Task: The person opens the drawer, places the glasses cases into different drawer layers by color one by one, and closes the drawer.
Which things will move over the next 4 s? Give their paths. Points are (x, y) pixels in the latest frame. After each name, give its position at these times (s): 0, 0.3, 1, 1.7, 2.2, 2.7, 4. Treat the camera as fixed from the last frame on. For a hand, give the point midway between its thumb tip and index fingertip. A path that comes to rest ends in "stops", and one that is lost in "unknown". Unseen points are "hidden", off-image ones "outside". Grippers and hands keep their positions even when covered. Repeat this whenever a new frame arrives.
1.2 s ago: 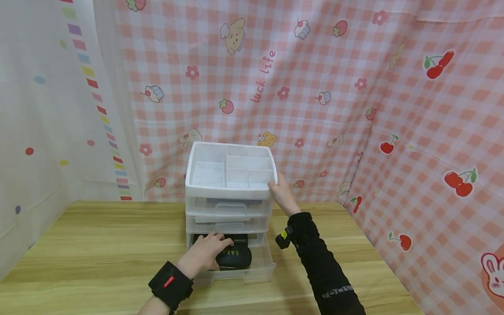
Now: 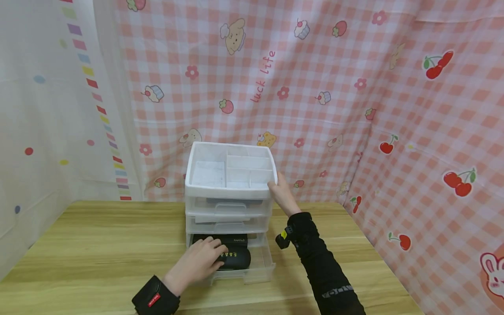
black oval glasses case with yellow lettering: (221, 258) (221, 258) (221, 258) (220, 248) (219, 240) hidden hidden
clear plastic drawer: (228, 262) (228, 262) (228, 263) (227, 254) (227, 247) (226, 242) (226, 241)
left hand: (226, 254) (229, 262) (231, 270) (227, 256) (225, 245) (225, 238) (204, 219)

